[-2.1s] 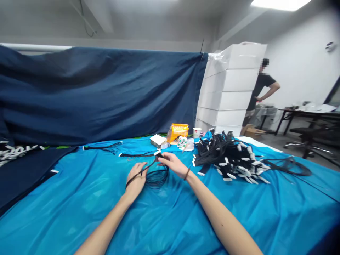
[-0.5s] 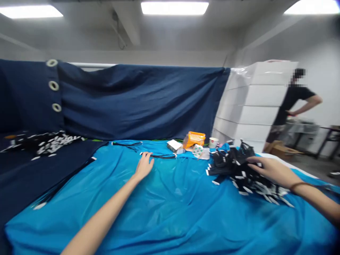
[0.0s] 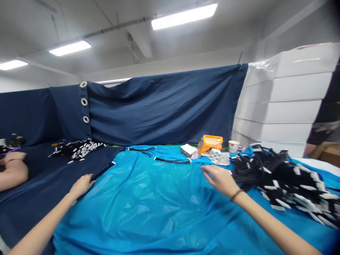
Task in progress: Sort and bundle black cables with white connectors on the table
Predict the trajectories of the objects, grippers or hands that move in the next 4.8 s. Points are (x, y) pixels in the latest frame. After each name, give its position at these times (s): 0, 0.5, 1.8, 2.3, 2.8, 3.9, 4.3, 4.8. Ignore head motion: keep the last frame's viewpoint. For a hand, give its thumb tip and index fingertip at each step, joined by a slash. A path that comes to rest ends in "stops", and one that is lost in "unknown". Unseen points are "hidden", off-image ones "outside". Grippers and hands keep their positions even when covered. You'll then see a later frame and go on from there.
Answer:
black cable harness with white connectors: (96, 177) hidden (205, 197) (203, 198) (202, 195) (197, 192) stops
right hand: (204, 171)/(201, 169) (189, 171)/(185, 170) (187, 171)/(185, 172) (182, 173)/(182, 176) (184, 173)/(186, 176) (185, 179)/(185, 179) stops

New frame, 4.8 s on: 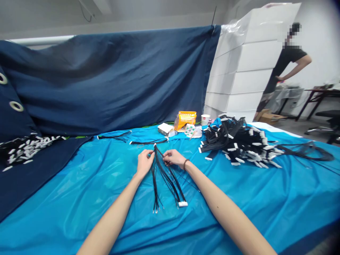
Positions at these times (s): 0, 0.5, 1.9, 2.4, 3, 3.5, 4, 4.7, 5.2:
black cable harness with white connectors: (164, 176) (164, 176) (165, 176) (167, 175) (165, 176) (164, 178) (164, 176) (153, 175) (150, 175)
left hand: (155, 153)/(156, 153) (154, 153)/(155, 153) (160, 155)/(157, 159) (160, 154)/(160, 153) (160, 154)/(159, 152) (157, 155)/(157, 155) (154, 150)/(158, 151) (151, 148)/(154, 144) (150, 147)/(152, 142)
right hand: (163, 160)/(164, 158) (161, 160)/(163, 159) (163, 159)/(163, 158) (163, 159)/(163, 156) (157, 157)/(155, 155) (157, 165)/(151, 159) (157, 159)/(153, 156) (155, 163)/(158, 166) (153, 165)/(154, 173)

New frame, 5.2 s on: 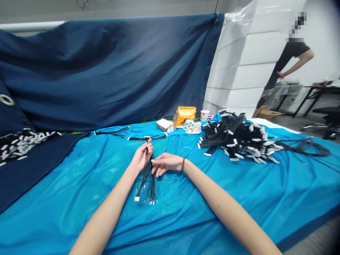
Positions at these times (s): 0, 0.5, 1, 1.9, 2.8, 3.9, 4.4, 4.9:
black cable harness with white connectors: (148, 171) (149, 171) (147, 169) (158, 157) stops
left hand: (148, 143)/(151, 138) (147, 143)/(149, 137) (144, 142)/(145, 137) (149, 144)/(151, 142) (148, 145)/(149, 146) unknown
right hand: (152, 161)/(152, 169) (149, 159)/(153, 167) (147, 161)/(146, 167) (158, 146)/(157, 144) (161, 143)/(162, 145) (157, 146)/(157, 148) (158, 145)/(156, 149) (155, 150)/(158, 153)

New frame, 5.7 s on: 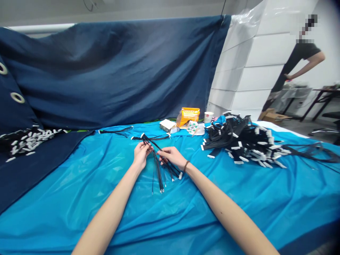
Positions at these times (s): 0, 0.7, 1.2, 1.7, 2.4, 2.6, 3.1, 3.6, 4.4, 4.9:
left hand: (151, 144)/(149, 143) (156, 146)/(151, 140) (155, 145)/(152, 142) (155, 146)/(152, 143) (147, 147)/(147, 145) (146, 141)/(147, 144) (140, 139)/(145, 141) (142, 138)/(146, 140) (142, 138)/(145, 137) (151, 143)/(152, 139)
right hand: (157, 152)/(160, 159) (158, 153)/(162, 156) (162, 149)/(166, 154) (161, 148)/(163, 151) (159, 151)/(161, 153) (156, 159)/(156, 156) (156, 163)/(156, 165) (158, 164)/(157, 166) (160, 155)/(162, 161) (172, 147)/(175, 145)

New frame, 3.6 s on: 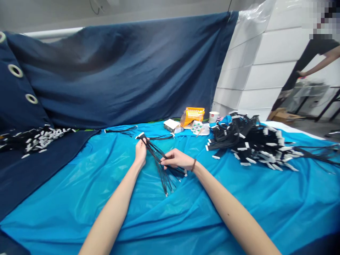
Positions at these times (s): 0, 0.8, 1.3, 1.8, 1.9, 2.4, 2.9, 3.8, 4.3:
black cable harness with white connectors: (160, 159) (160, 158) (162, 156) (163, 155) (162, 155) (158, 152) (155, 150) (157, 158) (156, 157)
left hand: (146, 138)/(149, 139) (146, 137)/(149, 137) (155, 142)/(156, 139) (156, 150)/(159, 144) (154, 150)/(158, 145) (143, 149)/(150, 140) (149, 138)/(148, 135) (149, 143)/(150, 144) unknown
right hand: (161, 163)/(160, 166) (163, 154)/(166, 160) (175, 147)/(179, 145) (181, 140)/(183, 140) (181, 139)/(182, 139) (188, 134)/(188, 130) (173, 143)/(175, 150) (165, 153)/(165, 156) (163, 161)/(159, 158)

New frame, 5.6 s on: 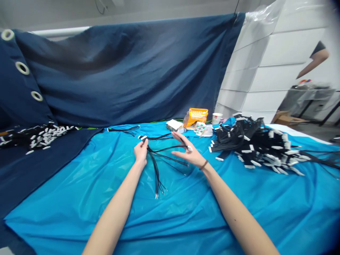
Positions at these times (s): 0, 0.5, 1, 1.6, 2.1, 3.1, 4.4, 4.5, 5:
black cable harness with white connectors: (159, 153) (161, 153) (163, 159) (162, 162) (173, 164) (181, 161) (183, 162) (181, 163) (178, 172)
left hand: (149, 139)/(149, 144) (148, 140)/(150, 141) (162, 148)/(158, 142) (166, 149)/(168, 143) (175, 152)/(178, 144) (179, 160)/(184, 165) (184, 169)/(193, 175) (182, 193)/(195, 199) (175, 155)/(176, 156)
right hand: (174, 153)/(174, 132) (188, 137)/(178, 131) (175, 143)/(167, 147) (185, 134)/(175, 139) (183, 135)/(174, 132) (188, 136)/(183, 137) (186, 138)/(181, 139) (185, 139)/(179, 140) (175, 145)/(172, 148)

